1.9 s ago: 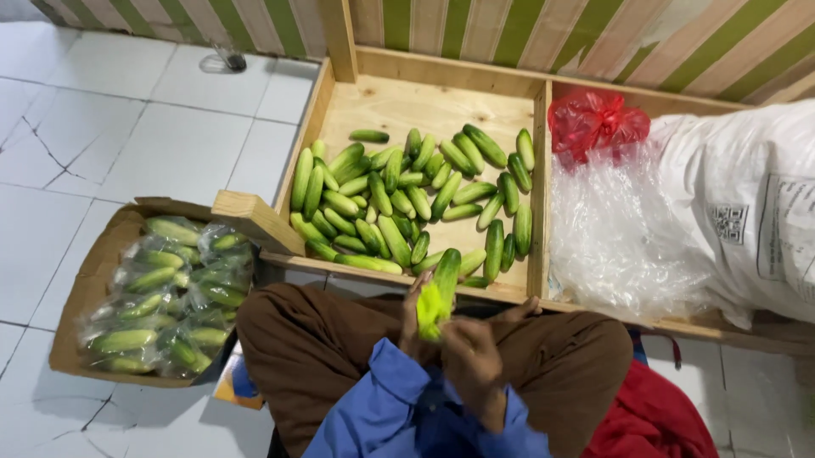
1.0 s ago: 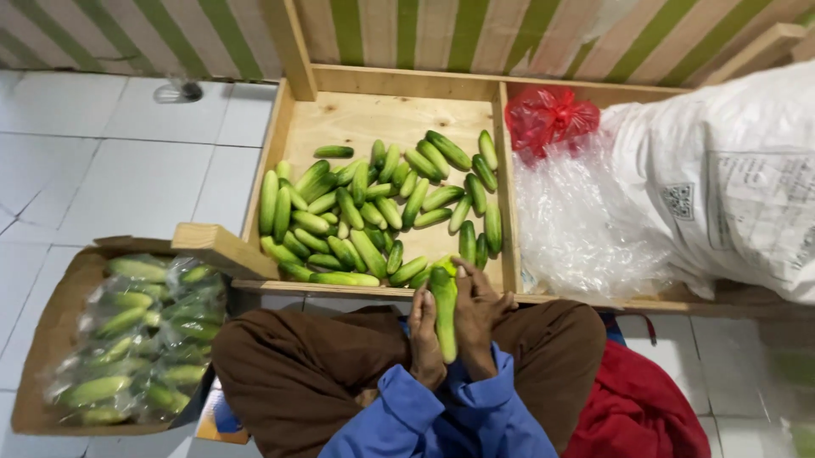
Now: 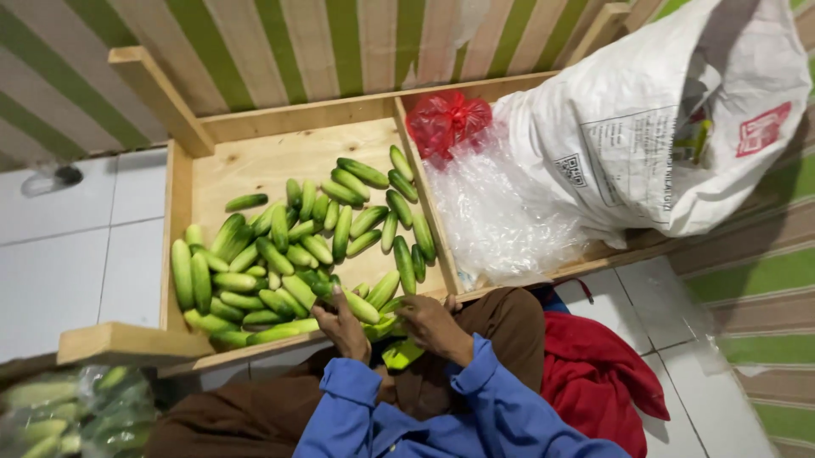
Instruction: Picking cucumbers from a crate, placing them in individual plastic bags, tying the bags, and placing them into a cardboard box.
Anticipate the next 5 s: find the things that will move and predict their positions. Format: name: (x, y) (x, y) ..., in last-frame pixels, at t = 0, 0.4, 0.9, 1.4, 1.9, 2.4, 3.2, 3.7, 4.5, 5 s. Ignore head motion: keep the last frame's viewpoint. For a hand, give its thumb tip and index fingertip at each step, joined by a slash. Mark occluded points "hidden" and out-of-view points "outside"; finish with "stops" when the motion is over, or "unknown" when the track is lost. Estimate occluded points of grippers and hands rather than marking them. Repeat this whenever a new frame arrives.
pale green cucumber: (353, 303) (395, 276) (435, 256) (436, 264) (376, 298) (364, 329) (351, 324) (406, 303) (368, 320) (366, 331)
small clear plastic bag: hidden hidden hidden (506, 192) (429, 246) (370, 240) (304, 281) (305, 286) (314, 285) (321, 294)
left hand: (334, 283)/(326, 289) (396, 256)/(388, 262) (431, 240)/(419, 247) (429, 251)/(432, 252) (358, 260)/(368, 257) (365, 293)/(371, 290) (302, 309)/(335, 292) (320, 293)/(316, 307) (334, 302)/(322, 308) (352, 308)/(347, 313)
right hand: (402, 312)/(400, 302) (496, 199)/(496, 196) (501, 209)/(497, 212) (512, 193)/(507, 187) (436, 225)/(440, 213) (376, 256)/(373, 248) (354, 337)/(362, 307) (419, 289)/(407, 276) (365, 326)/(371, 282) (361, 328)/(370, 313)

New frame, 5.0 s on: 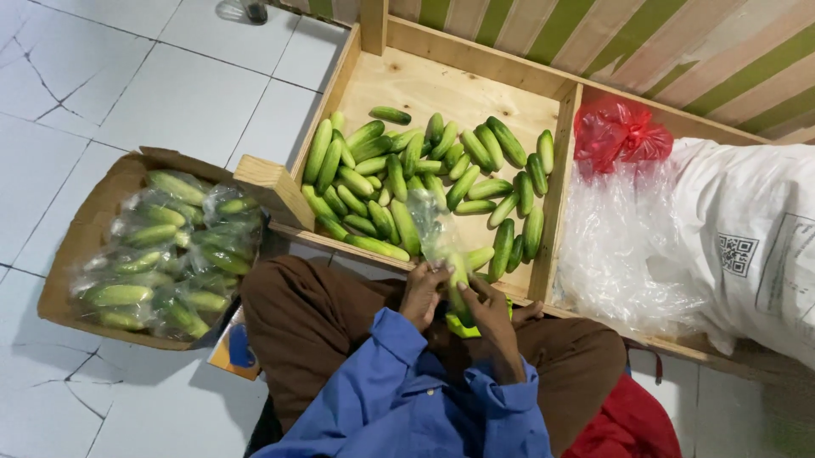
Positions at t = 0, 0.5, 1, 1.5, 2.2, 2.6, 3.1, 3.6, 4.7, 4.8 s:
pale green cucumber: (458, 288) (442, 301) (442, 275) (453, 269) (463, 270) (461, 272) (480, 270) (483, 268) (471, 296) (469, 303)
small clear plastic bag: (436, 234) (437, 248) (443, 251) (457, 268) (465, 273) (464, 274) (480, 267) (484, 267) (472, 293) (470, 301)
left hand: (460, 262)/(450, 263) (439, 273)/(440, 278) (446, 269)/(451, 273) (439, 282)/(430, 280) (448, 301)/(447, 278) (450, 307)/(452, 294) (465, 258)/(465, 255) (470, 256)/(473, 254) (480, 258)/(472, 264) (476, 261)/(469, 266)
right hand: (457, 283)/(464, 274) (456, 292)/(454, 295) (466, 281)/(463, 284) (470, 297)/(467, 303) (463, 303)/(490, 282) (464, 323)/(467, 305) (501, 269)/(499, 262) (507, 257)/(511, 256) (485, 280)/(490, 266) (487, 286)/(494, 275)

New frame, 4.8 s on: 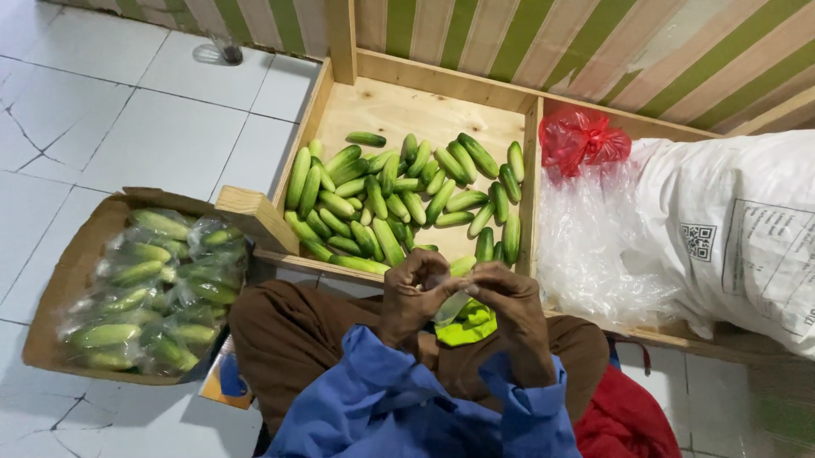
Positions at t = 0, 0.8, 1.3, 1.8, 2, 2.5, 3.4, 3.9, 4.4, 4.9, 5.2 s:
pale green cucumber: (450, 307) (455, 296) (447, 304) (424, 322) (435, 316) (440, 328) (437, 293) (442, 260) (430, 275) (447, 236) (443, 258)
small clear plastic bag: (451, 304) (459, 289) (450, 299) (427, 320) (437, 312) (442, 325) (442, 290) (442, 263) (430, 281) (443, 238) (443, 258)
left hand: (452, 266)/(446, 271) (456, 270)/(457, 274) (461, 295)/(454, 275) (461, 304)/(462, 279) (459, 302)/(460, 297) (467, 294)/(464, 304) (441, 275)/(449, 259) (436, 265)/(455, 275) (442, 299)/(437, 296) (443, 272)/(441, 277) (430, 275)/(431, 271)
right hand: (466, 289)/(471, 278) (463, 281)/(470, 274) (469, 300)/(472, 291) (455, 307)/(456, 295) (450, 303)/(451, 295) (471, 293)/(469, 286) (464, 279)/(468, 270) (484, 271)/(469, 257) (438, 318)/(441, 313) (438, 288)/(436, 288) (433, 287)/(430, 285)

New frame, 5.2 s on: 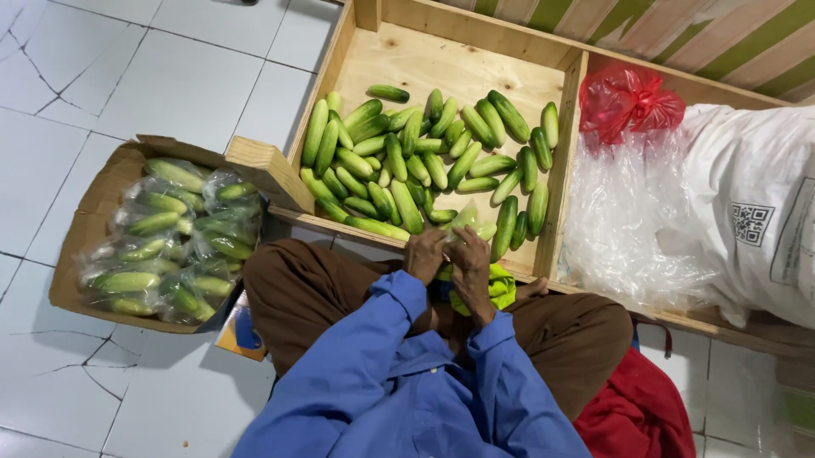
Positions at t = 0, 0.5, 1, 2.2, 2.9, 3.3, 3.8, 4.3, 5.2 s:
pale green cucumber: (462, 223) (463, 222) (466, 222) (462, 224) (459, 235) (453, 245) (448, 246) (441, 240) (441, 240)
small clear plastic bag: (462, 223) (461, 222) (460, 223) (457, 228) (459, 233) (454, 240) (448, 239) (440, 235) (441, 237)
left hand: (448, 239)/(448, 236) (445, 237)/(450, 234) (443, 233)/(444, 225) (440, 235)/(441, 226) (458, 242)/(458, 226) (454, 239)/(451, 229) (445, 229)/(441, 226) (434, 220)/(441, 230) (439, 232)/(435, 224)
right hand: (450, 252)/(447, 249) (451, 247)/(447, 242) (448, 237)/(448, 233) (446, 234)/(447, 231) (462, 233)/(461, 241) (458, 241)/(456, 238) (451, 233)/(447, 220) (444, 231)/(436, 215) (440, 227)/(439, 227)

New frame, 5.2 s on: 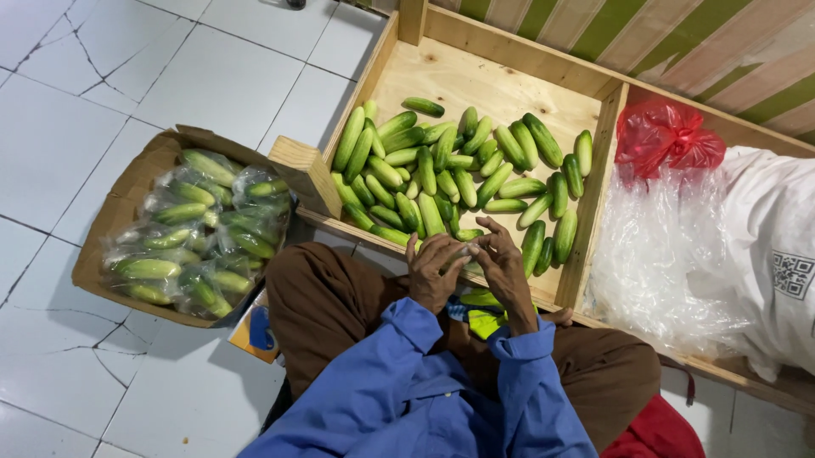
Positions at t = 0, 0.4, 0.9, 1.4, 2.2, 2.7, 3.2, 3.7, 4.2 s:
pale green cucumber: (469, 262) (461, 258) (408, 248) (307, 247) (217, 219) (232, 207) (238, 199) stops
small clear plastic bag: (469, 258) (461, 255) (407, 248) (311, 245) (218, 219) (232, 207) (238, 199) stops
left hand: (468, 253)/(464, 245) (453, 247)/(452, 240) (388, 239)/(390, 239) (269, 239)/(278, 238) (193, 218)/(199, 222) (206, 205)/(211, 212) (215, 201)/(216, 209) (217, 213)/(220, 212) (271, 224)/(272, 215)
right hand: (469, 249)/(468, 248) (460, 245)/(462, 233) (407, 258)/(415, 229) (333, 257)/(339, 225) (233, 236)/(237, 216) (261, 226)/(249, 199) (249, 205)/(263, 202) (270, 226)/(262, 205) (284, 227)/(282, 218)

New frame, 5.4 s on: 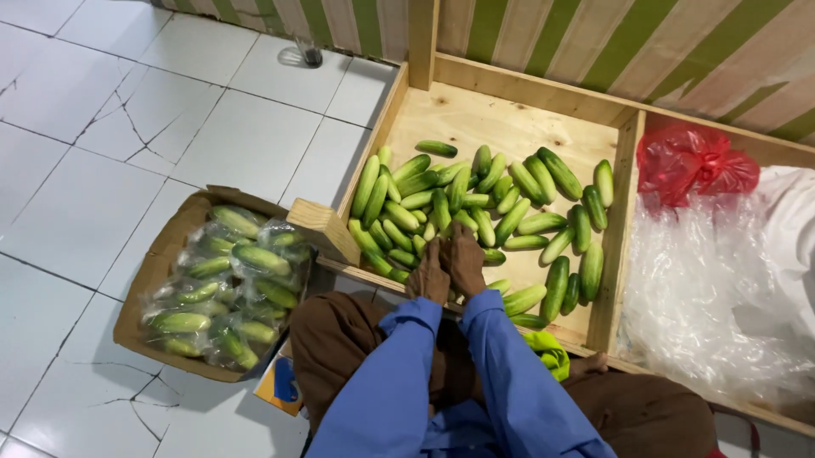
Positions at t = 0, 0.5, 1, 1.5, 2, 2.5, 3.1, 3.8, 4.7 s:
neon yellow cloth: (546, 354) (546, 354) (546, 354) (514, 359) (517, 357) (519, 352) (532, 339) (507, 368) (552, 336)
green cucumber: (441, 210) (445, 218) (442, 257) (444, 259) (443, 260) (468, 309) (507, 361) (503, 343) (518, 376)
left hand: (435, 270)/(435, 238) (438, 248)/(428, 233) (458, 263)/(436, 248) (457, 264)/(441, 249) (453, 263)/(442, 249) (465, 293)/(463, 278) (507, 342)/(514, 323) (495, 336)/(502, 322) (525, 363)/(526, 352)
right hand: (438, 240)/(452, 225) (449, 234)/(457, 236) (451, 295)/(452, 287) (522, 337)/(539, 329) (543, 353)/(554, 347) (544, 357)/(552, 350) (531, 366)/(531, 350) (525, 402)/(514, 383) (561, 345)/(558, 342)

